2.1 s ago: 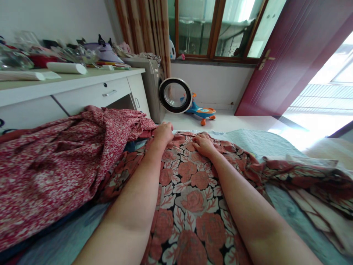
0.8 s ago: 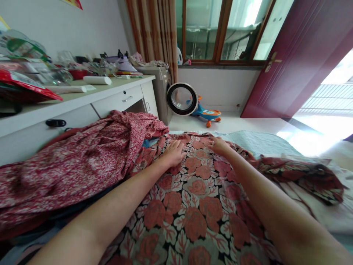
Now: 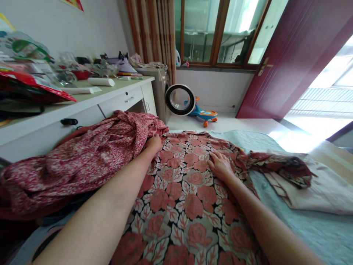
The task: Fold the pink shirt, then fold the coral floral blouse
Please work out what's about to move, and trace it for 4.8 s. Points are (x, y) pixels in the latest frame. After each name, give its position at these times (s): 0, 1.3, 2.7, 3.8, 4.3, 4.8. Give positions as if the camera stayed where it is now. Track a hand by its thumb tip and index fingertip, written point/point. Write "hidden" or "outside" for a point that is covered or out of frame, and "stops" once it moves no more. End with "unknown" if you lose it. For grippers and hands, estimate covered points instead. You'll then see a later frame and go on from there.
coral floral blouse: (192, 171) (193, 168) (190, 188) (193, 190) (192, 200) (194, 203)
left hand: (162, 142)/(159, 139) (180, 152)/(179, 147) (148, 189)/(146, 179) (172, 200)/(172, 185) (174, 235)/(179, 216) (150, 249)/(156, 223)
right hand: (208, 160)/(208, 154) (209, 160)/(211, 153) (215, 198)/(216, 188) (219, 213)/(220, 198) (223, 235)/(220, 216) (228, 246)/(226, 224)

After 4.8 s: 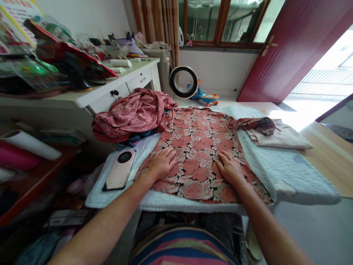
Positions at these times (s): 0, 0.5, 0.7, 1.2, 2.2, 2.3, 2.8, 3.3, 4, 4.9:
left hand: (175, 161)/(176, 152) (178, 164)/(182, 155) (192, 174)/(193, 161) (192, 176)/(192, 161) (199, 205)/(200, 197) (199, 202)/(200, 197) (197, 197)/(201, 198) (196, 200)/(200, 201) (212, 191)/(212, 171) (212, 176)/(209, 161)
right hand: (217, 160)/(217, 154) (208, 165)/(207, 156) (201, 172)/(200, 161) (216, 173)/(216, 163) (216, 173)/(217, 163) (216, 173)/(217, 163) (216, 173)/(216, 163) (216, 173)/(217, 163) (217, 173)/(218, 163) (229, 172)/(229, 164)

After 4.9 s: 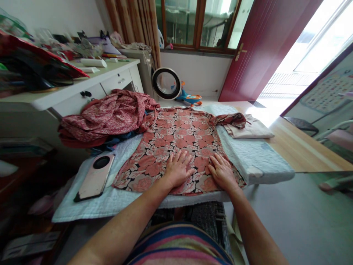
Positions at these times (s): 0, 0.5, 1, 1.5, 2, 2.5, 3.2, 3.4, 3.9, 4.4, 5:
right hand: (210, 165)/(210, 157) (205, 164)/(205, 155) (203, 159)/(203, 152) (201, 159)/(202, 152) (201, 159)/(202, 152) (201, 159)/(202, 152) (204, 157)/(203, 151) (189, 164)/(187, 157) (183, 168)/(182, 161) stops

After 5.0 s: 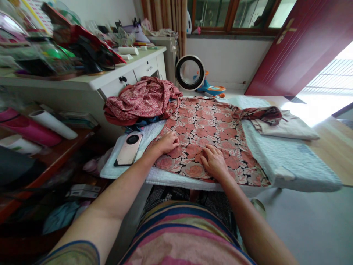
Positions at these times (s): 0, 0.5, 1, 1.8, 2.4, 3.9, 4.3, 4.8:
left hand: (178, 144)/(177, 146) (178, 142)/(178, 143) (177, 144)/(180, 145) (171, 155)/(173, 155) (171, 145)/(172, 144) (183, 141)/(183, 139) (178, 135)/(178, 134) (195, 153)/(196, 143)
right hand: (201, 156)/(201, 150) (202, 156)/(201, 149) (202, 156)/(201, 150) (202, 156)/(202, 149) (202, 156)/(201, 150) (202, 157)/(201, 149) (202, 157)/(202, 149) (210, 156)/(210, 148)

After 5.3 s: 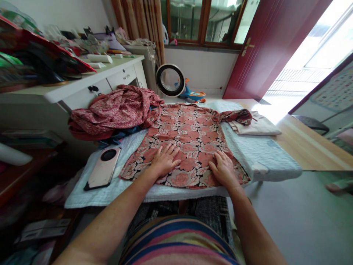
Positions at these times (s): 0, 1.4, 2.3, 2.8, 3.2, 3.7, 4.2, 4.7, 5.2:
left hand: (180, 161)/(180, 149) (157, 150)/(158, 147) (153, 153)/(153, 150) (175, 166)/(172, 152) (175, 166)/(174, 153) (189, 176)/(192, 172) (199, 186)/(199, 185) (201, 186)/(201, 188) (202, 186)/(202, 189)
right hand: (210, 162)/(211, 154) (204, 163)/(204, 156) (203, 163)/(205, 156) (204, 165)/(206, 156) (215, 166)/(216, 158) (206, 174)/(202, 167) (208, 179)/(205, 177) (222, 173)/(217, 171) (233, 183)/(230, 182)

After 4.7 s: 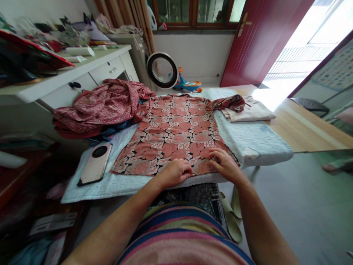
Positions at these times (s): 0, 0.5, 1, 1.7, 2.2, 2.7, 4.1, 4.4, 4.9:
left hand: (191, 175)/(192, 177) (192, 175)/(192, 177) (193, 173)/(193, 174) (193, 164)/(195, 165) (194, 166)/(196, 166) (195, 167)/(197, 165) (183, 152)/(182, 139) stops
right hand: (212, 161)/(207, 159) (222, 170)/(219, 169) (224, 168)/(223, 172) (228, 166)/(226, 171) (232, 156)/(225, 157) (219, 155)/(217, 158) (202, 131)/(202, 129) (179, 130)/(174, 134) (180, 121)/(179, 122)

